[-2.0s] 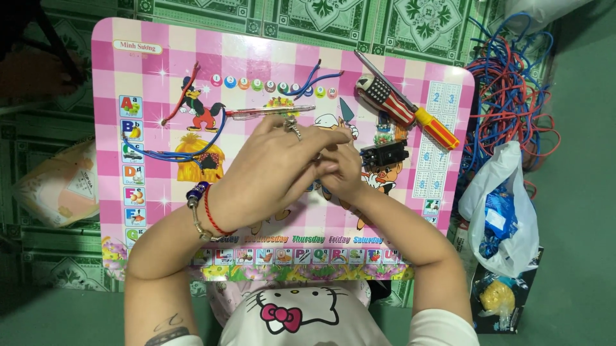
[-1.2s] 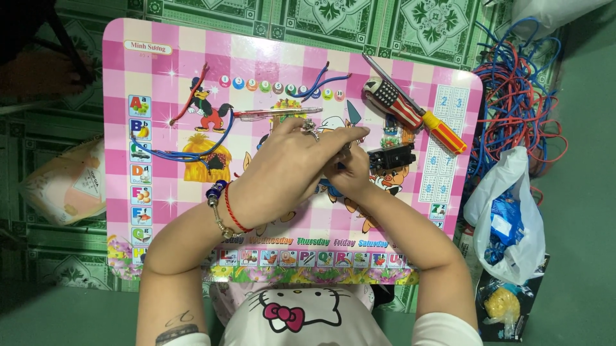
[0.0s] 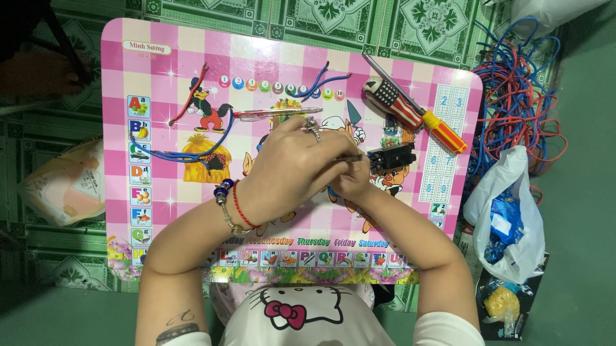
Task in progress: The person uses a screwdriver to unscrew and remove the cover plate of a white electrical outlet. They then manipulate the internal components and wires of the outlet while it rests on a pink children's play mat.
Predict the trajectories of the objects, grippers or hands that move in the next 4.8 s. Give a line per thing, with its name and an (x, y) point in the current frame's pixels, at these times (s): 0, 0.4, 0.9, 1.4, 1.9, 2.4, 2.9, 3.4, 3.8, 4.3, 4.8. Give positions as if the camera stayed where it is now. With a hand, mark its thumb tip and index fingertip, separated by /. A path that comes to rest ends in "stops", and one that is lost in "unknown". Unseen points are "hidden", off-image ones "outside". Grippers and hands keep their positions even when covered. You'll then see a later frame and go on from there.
thin metal screwdriver: (348, 159) (349, 164) (345, 166) (351, 163) (352, 162) (354, 157) (378, 141) (375, 138) (374, 133) stops
left hand: (348, 163)/(352, 151) (360, 167)/(360, 158) (353, 172)/(341, 160) (363, 174)/(367, 158) (336, 163)/(372, 152) (355, 161)/(359, 151) (310, 163)/(313, 161) (308, 162)/(314, 150) (319, 159)/(321, 145) (311, 155)/(317, 144) (305, 140)/(304, 132)
right hand: (323, 168)/(320, 165) (325, 165)/(322, 160) (327, 162)/(322, 156) (332, 159)/(326, 152) (337, 160)/(330, 150) (337, 154)/(330, 142) (353, 147)/(341, 132) (349, 149)/(334, 135) stops

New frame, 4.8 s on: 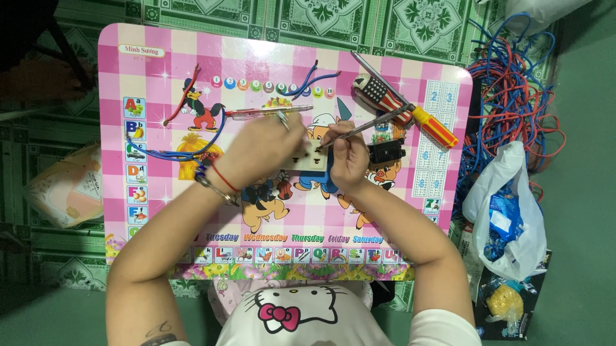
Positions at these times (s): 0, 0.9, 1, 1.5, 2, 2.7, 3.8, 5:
thin metal screwdriver: (366, 126) (367, 132) (367, 134) (353, 134) (333, 133) (321, 128) (321, 127) (349, 128)
white outlet cover plate: (301, 157) (297, 157) (290, 159) (291, 162) (295, 168) (294, 166) (296, 162) (271, 142)
left hand: (298, 138)/(298, 129) (298, 172)/(304, 139) (294, 178)/(298, 142) (296, 178)/(299, 145) (300, 179)/(303, 152) (301, 181)/(305, 148) (273, 176)/(288, 145) (264, 164)/(262, 122)
right hand: (340, 141)/(327, 131) (342, 142)/(329, 134) (340, 144)/(328, 136) (332, 141)/(325, 138) (322, 139)/(317, 140) (321, 132)/(316, 133) (317, 134)/(312, 134) (328, 135)/(320, 133)

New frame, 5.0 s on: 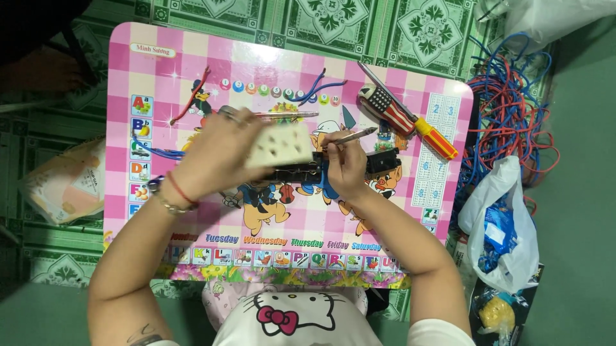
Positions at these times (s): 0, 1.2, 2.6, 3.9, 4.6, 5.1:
thin metal screwdriver: (352, 136) (353, 135) (378, 153) (381, 166) (370, 163) (381, 179)
white outlet cover plate: (276, 147) (242, 136) (237, 121) stops
small black switch block: (381, 161) (381, 161) (364, 168) hidden hidden hidden
left hand: (268, 168)/(268, 127) (256, 158)/(233, 125) (363, 191)/(362, 135) (389, 168)/(399, 162) (378, 168)/(386, 159) (388, 181)/(389, 174)
right hand: (332, 143)/(324, 140) (331, 143)/(325, 140) (350, 158)/(354, 160) (352, 165)/(356, 161) (344, 170)/(352, 161) (335, 180)/(346, 169)

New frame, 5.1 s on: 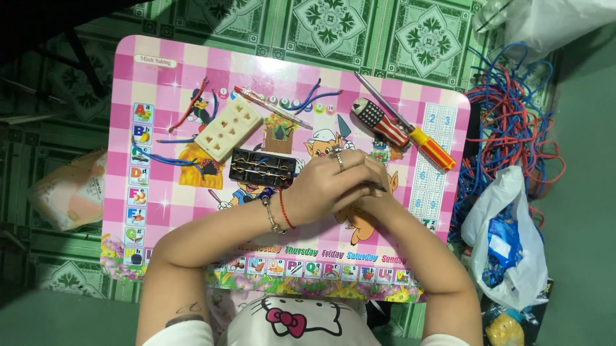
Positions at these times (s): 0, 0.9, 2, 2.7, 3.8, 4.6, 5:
thin metal screwdriver: (368, 185) (362, 180) (360, 177) (363, 173) stops
left hand: (374, 187)/(376, 179) (371, 184)/(368, 173) (370, 181)/(360, 176) (367, 176)/(370, 165) (362, 176)/(369, 168) (361, 179)/(367, 171) (361, 175)/(369, 166)
right hand: (328, 187)/(340, 176) (332, 179)/(346, 177) (342, 177)/(344, 174) (341, 175)/(344, 172) (336, 177)/(345, 173) (346, 180)/(344, 176) (340, 187)/(343, 177)

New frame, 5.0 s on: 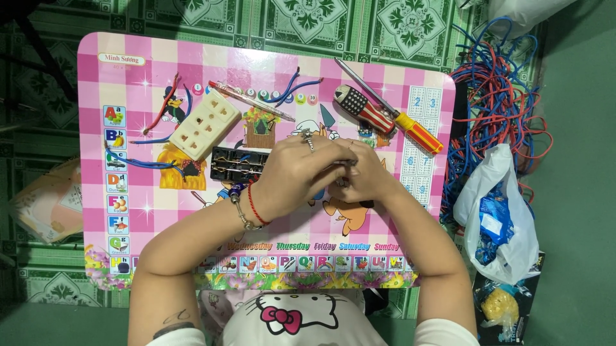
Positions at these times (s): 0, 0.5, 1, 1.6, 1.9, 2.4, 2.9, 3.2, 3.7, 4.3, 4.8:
thin metal screwdriver: (342, 163) (336, 163) (346, 164) (336, 158) (340, 162) (334, 166) (336, 167) (338, 168) (340, 169) (347, 178) (341, 174)
left hand: (344, 167)/(352, 156) (344, 168)/(343, 158) (340, 168)/(354, 164) (341, 163)/(346, 154) (347, 168)/(353, 158) (338, 170)/(346, 163) (339, 171)/(350, 157) (333, 177)/(352, 166) (334, 176)/(340, 163) (334, 182)/(348, 173) (332, 176)/(341, 164)
right hand: (326, 179)/(329, 168) (321, 177)/(330, 166) (314, 178)/(329, 164) (319, 175)/(332, 167) (323, 173)/(337, 168) (317, 173)/(331, 166) (310, 183)/(322, 160) (319, 178)/(322, 157) (315, 182)/(324, 162) (320, 180)/(323, 156) (317, 182)/(330, 166)

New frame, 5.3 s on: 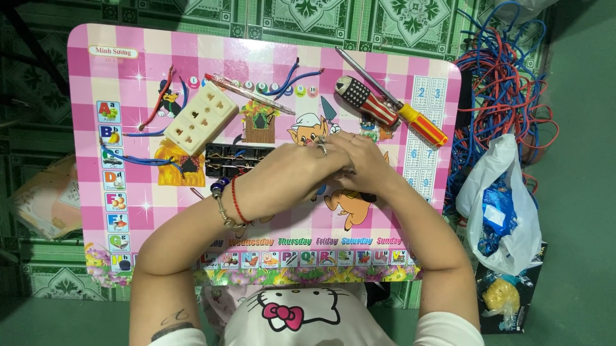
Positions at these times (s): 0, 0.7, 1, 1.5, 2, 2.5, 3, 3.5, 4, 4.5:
thin metal screwdriver: (344, 171) (331, 140) (241, 160) (61, 188) (77, 182) (73, 182) (72, 180) (77, 184) (74, 189) (75, 190)
pink cartoon lap table: (266, 159) (266, 159) (266, 159) (272, 161) (270, 164) (264, 167) (264, 165) (263, 164) (255, 167) (255, 165)
left hand: (334, 175)/(340, 169) (325, 153)/(332, 150) (257, 172)/(253, 161) (113, 194)/(69, 186) (110, 197)/(110, 188) (111, 197)/(107, 187) (112, 194)/(102, 191) (114, 196)/(108, 192) (112, 200)/(94, 208) (111, 199)/(81, 214)
right hand: (322, 172)/(326, 150) (323, 169)/(326, 148) (325, 176)/(325, 143) (466, 135)/(481, 122) (454, 150)/(449, 143) (447, 148)/(446, 142) (448, 148)/(447, 138) (450, 143)/(448, 137) (412, 146)/(443, 118) (410, 146)/(436, 120)

